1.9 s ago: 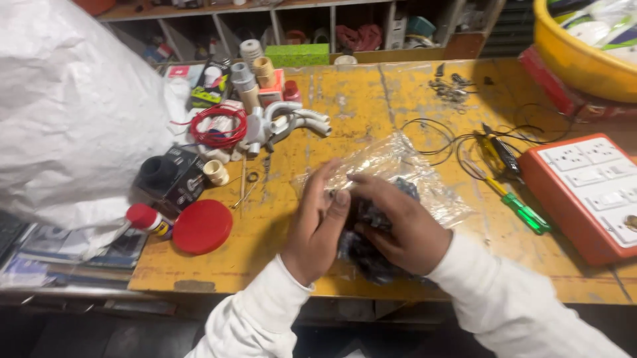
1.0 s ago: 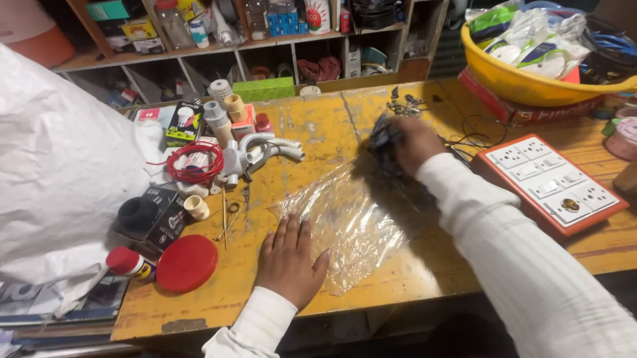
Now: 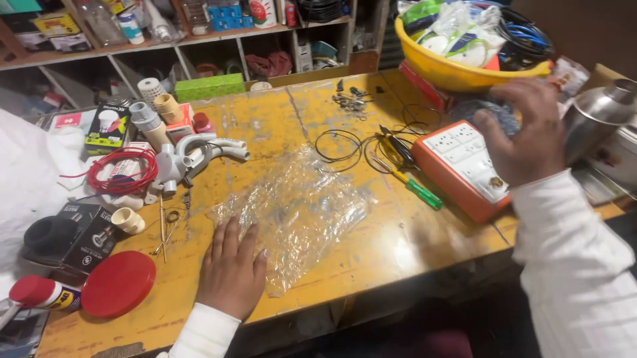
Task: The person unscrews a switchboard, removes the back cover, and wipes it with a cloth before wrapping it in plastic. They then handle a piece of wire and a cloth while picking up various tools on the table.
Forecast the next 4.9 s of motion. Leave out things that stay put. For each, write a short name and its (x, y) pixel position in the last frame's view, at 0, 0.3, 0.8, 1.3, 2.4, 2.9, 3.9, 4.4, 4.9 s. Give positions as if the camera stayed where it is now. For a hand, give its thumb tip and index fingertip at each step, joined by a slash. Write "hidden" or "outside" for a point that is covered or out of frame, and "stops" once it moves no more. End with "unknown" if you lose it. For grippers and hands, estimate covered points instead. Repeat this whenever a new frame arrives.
dark blue patterned cloth: (486, 115) (505, 137) stops
clear plastic bag: (294, 217) (294, 217) (294, 217) (294, 217) (304, 179) (309, 199) (296, 172) (301, 188) (300, 182)
left hand: (264, 255)/(252, 223) (279, 254)/(255, 219) (277, 248)/(255, 220) (279, 252)/(259, 223) (321, 197)/(316, 200) (329, 219)/(331, 223) (307, 216)/(316, 208) (308, 237)/(318, 226) (307, 228)/(317, 212)
right hand: (470, 120)/(490, 97) (362, 192)/(366, 179) (339, 191)/(350, 173) (340, 189)/(351, 172) (338, 191)/(341, 190) (327, 225)/(329, 221) (480, 170)/(494, 168) (477, 180)/(509, 195) (479, 186)/(494, 202)

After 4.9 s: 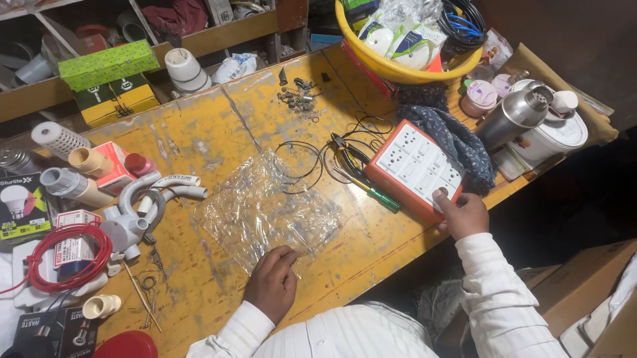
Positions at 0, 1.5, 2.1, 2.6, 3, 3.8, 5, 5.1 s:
clear plastic bag: (267, 212) (247, 203) (253, 208) (252, 212) (261, 200) (273, 210) (273, 224) (268, 226)
orange and white switchboard: (416, 170) (429, 184) (364, 234) (357, 247) (334, 240) (284, 217) (270, 218) (264, 219)
left hand: (289, 272)/(295, 253) (275, 262)/(281, 236) (290, 281)/(293, 238) (286, 278)/(288, 235) (307, 283)/(317, 250) (278, 251)/(279, 233) (257, 259)/(252, 234) (257, 269)/(223, 227)
right hand: (437, 196)/(447, 203) (464, 184)/(460, 137) (405, 226)/(386, 223) (398, 249)/(380, 242) (375, 250)/(360, 247) (323, 235)/(323, 240) (322, 248)/(312, 211) (334, 247)/(308, 215)

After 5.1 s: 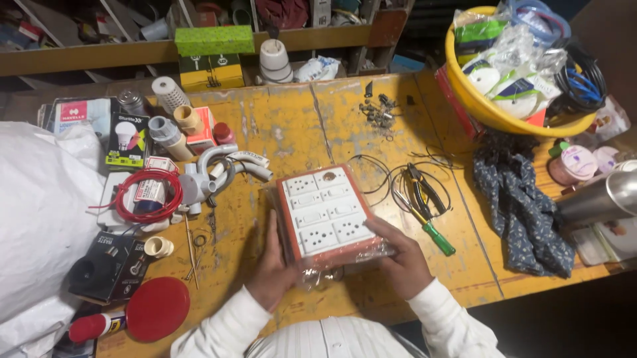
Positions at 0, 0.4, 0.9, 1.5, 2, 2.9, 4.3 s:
dark blue patterned cloth: (520, 212) (520, 212) (520, 212) (520, 212) (520, 212) (342, 289) (315, 267)
clear plastic bag: (326, 221) (326, 226) (324, 235) (345, 224) (383, 229) (320, 171) (518, 207)
orange and white switchboard: (324, 214) (325, 218) (323, 225) (341, 217) (378, 228) (316, 171) (521, 203)
left hand: (309, 258)/(286, 210) (308, 273)/(297, 230) (306, 282)/(297, 247) (306, 267)/(311, 251) (331, 276)/(335, 242) (277, 243)/(268, 201) (310, 275)/(309, 266)
right hand: (383, 262)/(367, 222) (382, 267)/(373, 232) (369, 249)/(357, 253) (384, 249)/(370, 237) (430, 265)/(416, 243) (361, 273)/(361, 226) (541, 236)/(537, 236)

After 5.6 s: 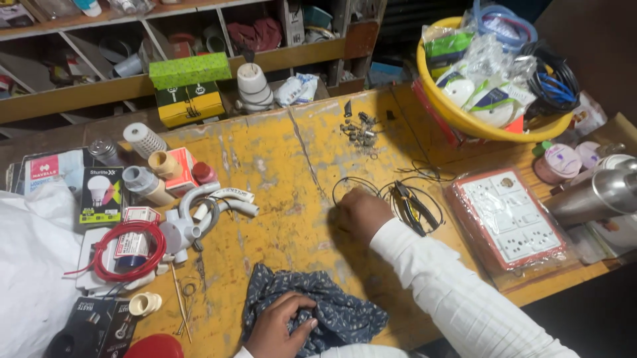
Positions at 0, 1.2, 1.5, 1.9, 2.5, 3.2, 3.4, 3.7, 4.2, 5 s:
long thin black wire: (383, 199) (406, 209) (372, 234) (364, 231) (364, 232) (360, 227) (361, 229) (358, 228) (356, 230) (358, 235)
short black wire piece: (420, 169) (420, 169) (420, 169) (411, 169) (390, 145) stops
left hand: (313, 322)/(313, 307) (376, 263)/(365, 223) (365, 293)/(389, 266) (287, 306)/(309, 303) (279, 305)/(295, 304) (281, 304)/(296, 302) stops
right hand: (344, 211)/(346, 208) (589, 230)/(564, 233) (374, 309)/(364, 302) (421, 170)/(417, 163) (452, 182)/(457, 186) (435, 225)/(452, 227) (439, 200)/(449, 203) (399, 132)/(400, 131) (352, 186)/(344, 179) (373, 153)/(374, 143)

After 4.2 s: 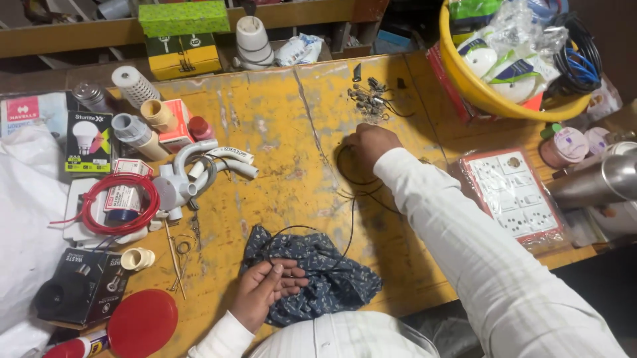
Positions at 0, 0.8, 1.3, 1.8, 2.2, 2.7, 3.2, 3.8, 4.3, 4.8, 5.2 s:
long thin black wire: (354, 199) (357, 206) (358, 206) (352, 209) (365, 220) (370, 222) (365, 223) (348, 219) (345, 221) (365, 221) (357, 226)
bunch of pliers and screwdrivers: (413, 197) (413, 197) (413, 196) (417, 202) (443, 202) (478, 191) (429, 196) (429, 211) stops
left hand: (277, 266)/(293, 266) (279, 266)/(295, 266) (275, 269)/(292, 267) (273, 268)/(292, 266) (265, 264)/(284, 261) (246, 277)/(265, 277) (265, 279)/(281, 280) (266, 280)/(282, 282) (269, 279)/(284, 283) (269, 276)/(285, 278) (302, 274)/(312, 269)
right hand: (355, 154)/(347, 146) (380, 119)/(381, 109) (418, 224)/(428, 209) (421, 200)/(422, 190) (464, 204)/(461, 195) (485, 192)/(486, 185) (427, 215)/(428, 211) (367, 212)/(367, 211) (347, 204)/(341, 196) (386, 138)/(387, 125) (337, 301)/(329, 282)

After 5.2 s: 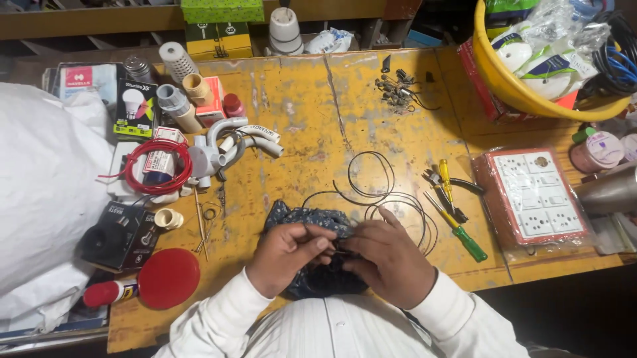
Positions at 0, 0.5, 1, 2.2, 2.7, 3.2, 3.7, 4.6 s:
long thin black wire: (378, 201) (383, 215) (376, 210) (376, 220) (296, 173) (364, 235) (308, 202) (289, 209)
left hand: (321, 242)/(331, 239) (331, 219)/(347, 234) (333, 205)/(352, 205) (356, 229)/(367, 251) (222, 166)/(242, 182) (331, 230)/(348, 256) (262, 192)/(273, 208) (242, 196)/(249, 213)
right hand: (353, 268)/(347, 247) (388, 228)/(388, 185) (376, 279)/(374, 269) (393, 225)/(390, 226) (395, 242)/(399, 238) (375, 218)/(386, 214) (434, 260)/(438, 254) (438, 235)/(439, 232)

